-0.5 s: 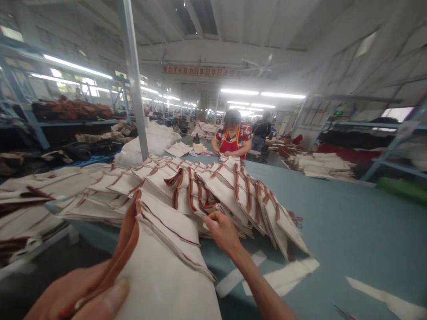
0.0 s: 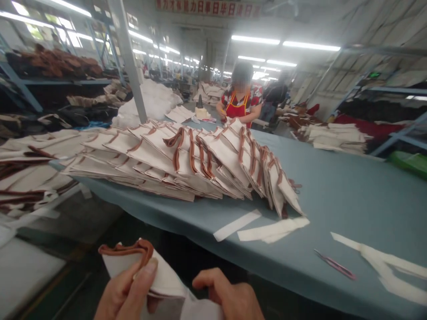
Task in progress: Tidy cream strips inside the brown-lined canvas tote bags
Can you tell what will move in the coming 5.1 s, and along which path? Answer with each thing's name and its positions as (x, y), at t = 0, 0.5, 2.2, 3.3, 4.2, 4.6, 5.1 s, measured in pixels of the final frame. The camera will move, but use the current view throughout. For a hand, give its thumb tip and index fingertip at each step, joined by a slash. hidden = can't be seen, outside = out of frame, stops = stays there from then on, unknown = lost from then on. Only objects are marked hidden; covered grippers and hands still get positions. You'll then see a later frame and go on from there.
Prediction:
brown-lined canvas tote bag: hidden (185, 273) (195, 288) (197, 294) (194, 289) (191, 287) (187, 285)
cream fabric strip: (207, 219) (214, 295) (223, 298) (230, 314) (223, 312) (219, 312) (213, 307)

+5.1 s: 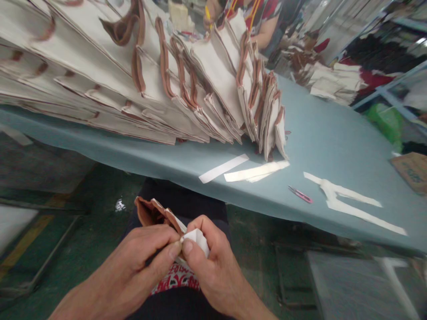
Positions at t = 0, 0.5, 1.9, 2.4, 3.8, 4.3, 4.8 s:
brown-lined canvas tote bag: (165, 227) (185, 263) (181, 282) (179, 260) (187, 267) (171, 251) (165, 247)
cream fabric strip: (197, 241) (198, 234) (181, 236) (197, 232) (194, 227) (189, 228) (184, 233)
left hand: (179, 242)/(170, 269) (170, 242)/(161, 272) (170, 252)/(143, 272) (166, 229)/(153, 259) (193, 231)/(189, 244) (165, 242)/(161, 251) (164, 255)/(159, 280)
right hand: (180, 242)/(188, 247) (178, 236)/(185, 234) (167, 242)/(174, 252) (200, 224)/(184, 231) (195, 227)/(192, 232) (193, 216)/(194, 226) (188, 223)/(187, 235)

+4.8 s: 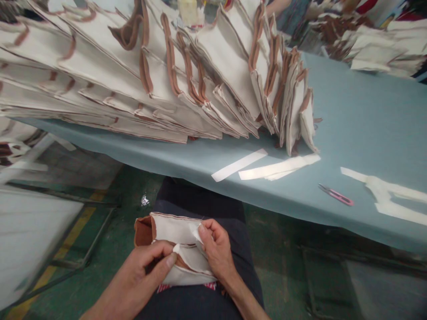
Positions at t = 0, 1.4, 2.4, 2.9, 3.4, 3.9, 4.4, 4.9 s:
brown-lined canvas tote bag: (179, 244) (179, 232) (179, 235) (179, 236) (178, 238) (175, 228) (172, 224) (170, 219)
cream fabric strip: (197, 231) (209, 238) (207, 238) (206, 236) (204, 238) (204, 234) (202, 231) (193, 243)
left hand: (177, 252)/(174, 275) (191, 226)/(191, 247) (191, 225)/(190, 245) (189, 224)/(192, 242) (187, 229)/(189, 245) (186, 230)/(188, 241) (179, 230)/(189, 236) (181, 235)/(188, 247)
right hand: (200, 222)/(201, 233) (199, 226)/(195, 234) (199, 224)/(193, 232) (197, 223)/(192, 230) (194, 225)/(189, 232) (192, 220)/(188, 226) (192, 222)/(190, 227) (188, 228)/(193, 227)

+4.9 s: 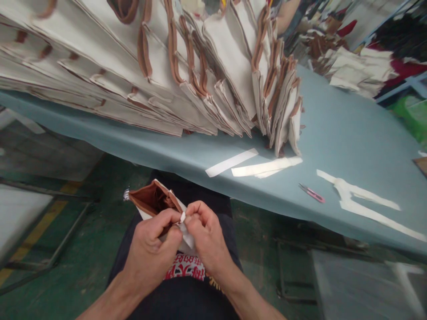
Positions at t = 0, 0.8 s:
brown-lined canvas tote bag: (163, 212) (172, 224)
cream fabric strip: (187, 236) (188, 248)
left hand: (176, 228)/(182, 239) (190, 219)/(178, 233)

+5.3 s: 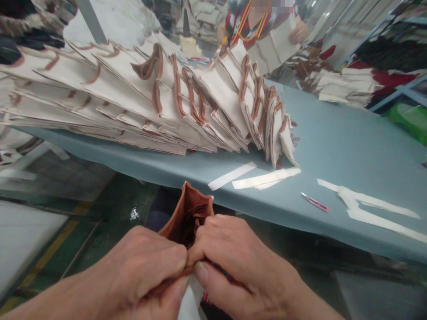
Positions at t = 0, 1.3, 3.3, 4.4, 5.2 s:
brown-lined canvas tote bag: (190, 253) (185, 268) (186, 257) (224, 252) (215, 249)
cream fabric strip: (191, 300) (201, 283) hidden (176, 255) hidden
right hand: (193, 261)/(195, 283) (200, 246)/(215, 262) (202, 245)/(220, 255) (245, 216)/(257, 227) (227, 217)/(237, 227)

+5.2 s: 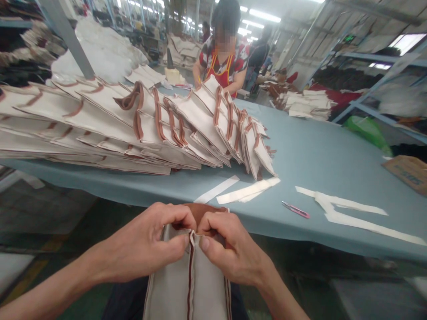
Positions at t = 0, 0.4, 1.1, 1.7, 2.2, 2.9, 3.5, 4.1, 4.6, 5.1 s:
brown-lined canvas tote bag: (189, 274) (182, 276) (169, 286) (171, 293) (178, 286) (187, 281) (178, 291) (165, 288) (152, 289) (165, 290)
left hand: (182, 238)/(186, 246) (184, 242)/(186, 258) (164, 246)/(163, 258) (163, 240)/(163, 264) (163, 243)/(183, 246) unknown
right hand: (200, 238)/(211, 247) (196, 241)/(203, 247) (177, 247)/(184, 255) (185, 247)/(185, 255) (181, 247)/(190, 248) (195, 256)/(196, 262) (182, 253)/(186, 266) (179, 253)/(190, 248) (147, 294)/(174, 281) (169, 262)/(179, 273)

